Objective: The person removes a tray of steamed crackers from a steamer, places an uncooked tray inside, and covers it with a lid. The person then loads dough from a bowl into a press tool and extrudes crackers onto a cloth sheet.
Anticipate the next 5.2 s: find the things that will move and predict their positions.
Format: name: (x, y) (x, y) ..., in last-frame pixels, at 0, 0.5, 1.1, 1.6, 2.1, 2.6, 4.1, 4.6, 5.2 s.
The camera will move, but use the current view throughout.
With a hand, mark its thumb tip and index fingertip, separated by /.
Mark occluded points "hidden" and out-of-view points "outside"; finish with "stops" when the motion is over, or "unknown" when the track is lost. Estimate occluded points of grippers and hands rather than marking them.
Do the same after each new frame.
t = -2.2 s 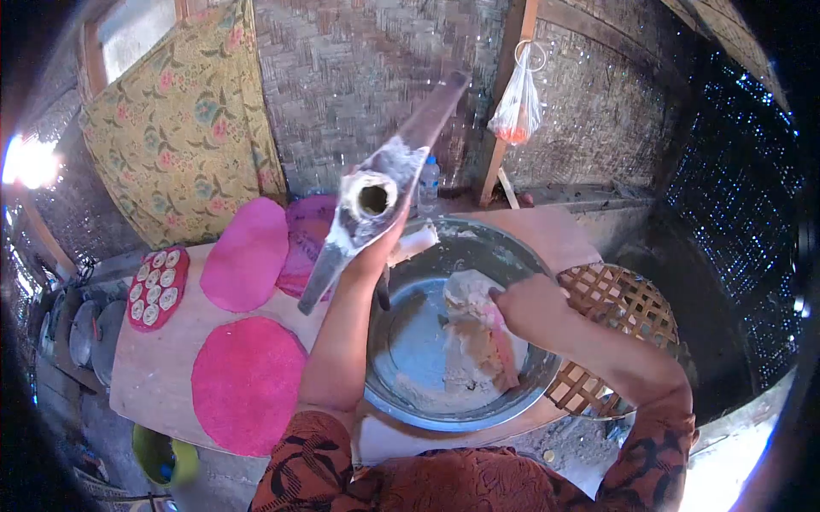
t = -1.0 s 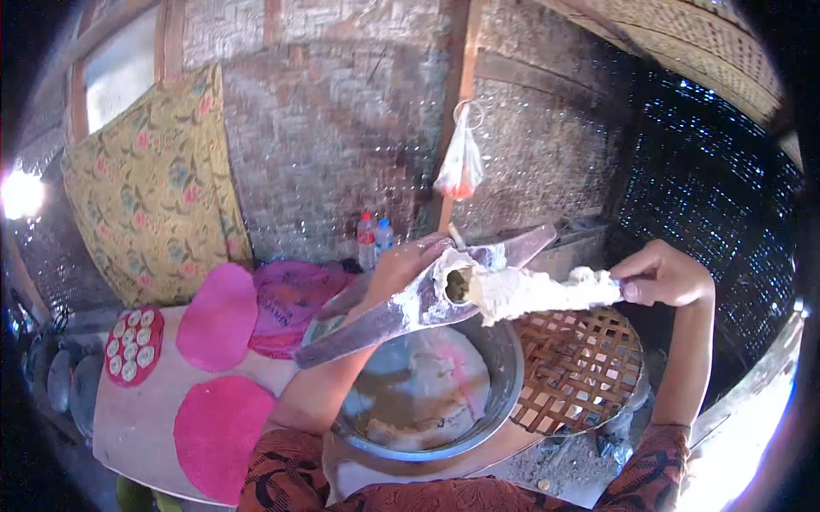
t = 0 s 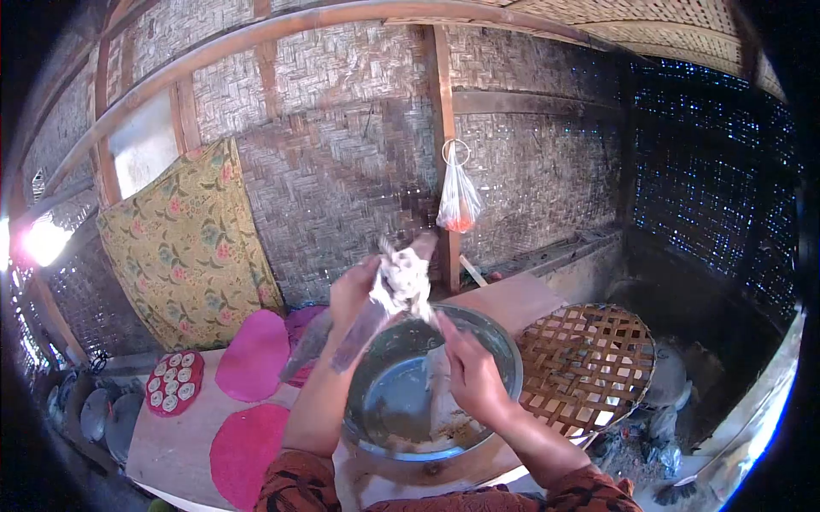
wooden press handle with brass barrel: (395, 289) (370, 286) (370, 307) (365, 295) (234, 258) (269, 392) (181, 436) (171, 439) (172, 445)
wooden press plunger: (311, 343) (291, 332) (286, 332) (304, 341) (295, 359) (366, 405) (188, 418) (175, 426) (174, 431)
narrow dough spatula: (429, 317) (423, 323) (438, 305) (433, 290) (466, 409) (492, 398) stops
left hand: (403, 291)/(387, 271) (365, 278)/(361, 264) (389, 309)/(368, 285) (384, 294)/(367, 271) (255, 281)/(258, 269) (270, 382)/(279, 369) (162, 378)/(171, 375) (151, 393)/(155, 393) (150, 400)/(154, 400)
right hand: (465, 351)/(453, 314) (464, 353)/(453, 332) (504, 327)/(483, 300) (491, 328)/(479, 305) (456, 397)/(452, 383) (393, 391)/(353, 411) (199, 438)/(209, 463) (182, 447)/(200, 468) (181, 452)/(200, 471)

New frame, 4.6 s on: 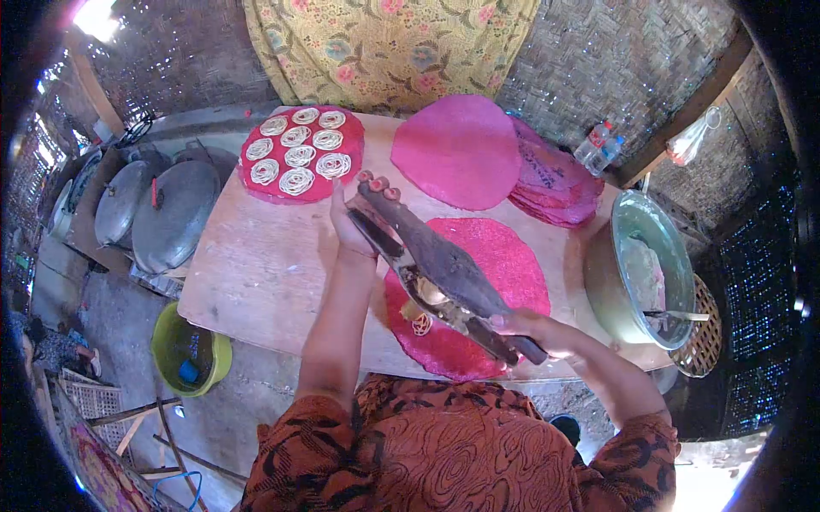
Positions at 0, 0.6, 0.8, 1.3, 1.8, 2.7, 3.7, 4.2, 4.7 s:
wooden press handle with brass barrel: (424, 292) (435, 306) (434, 296) (430, 252) (435, 240) (429, 221) (452, 214) (446, 206) (489, 205)
wooden press plunger: (448, 265) (456, 279) (449, 272) (441, 225) (444, 215) (440, 201) (459, 194) (454, 191) (495, 190)
left hand: (343, 178)/(366, 181) (334, 193)/(364, 197) (349, 193)/(368, 200) (339, 158)/(360, 163) (330, 156)/(350, 161) (334, 131)/(355, 143) (359, 136)/(379, 144) (367, 123)/(383, 138) (412, 132)/(428, 143)
right hand: (496, 319)/(497, 348) (508, 333)/(509, 357) (493, 324)/(496, 341) (489, 251)/(483, 285) (493, 238)/(502, 274) (490, 216)/(480, 254) (503, 204)/(516, 243) (494, 203)/(495, 235) (533, 197)/(543, 234)

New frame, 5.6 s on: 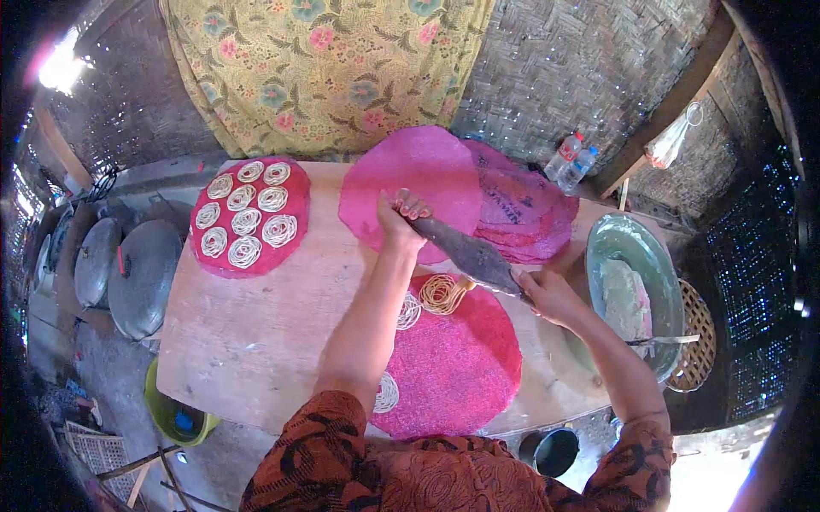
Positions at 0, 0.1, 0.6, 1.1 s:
wooden press handle with brass barrel: (466, 278) (472, 274) (471, 272) (488, 261)
wooden press plunger: (474, 257) (481, 254) (487, 254) (503, 246)
left hand: (382, 187)/(397, 202) (398, 185)/(420, 195) (454, 256)/(461, 275) (445, 292)/(445, 261)
right hand: (515, 274)/(524, 301) (523, 274)/(528, 302) (527, 276)/(527, 300) (543, 278)/(540, 300)

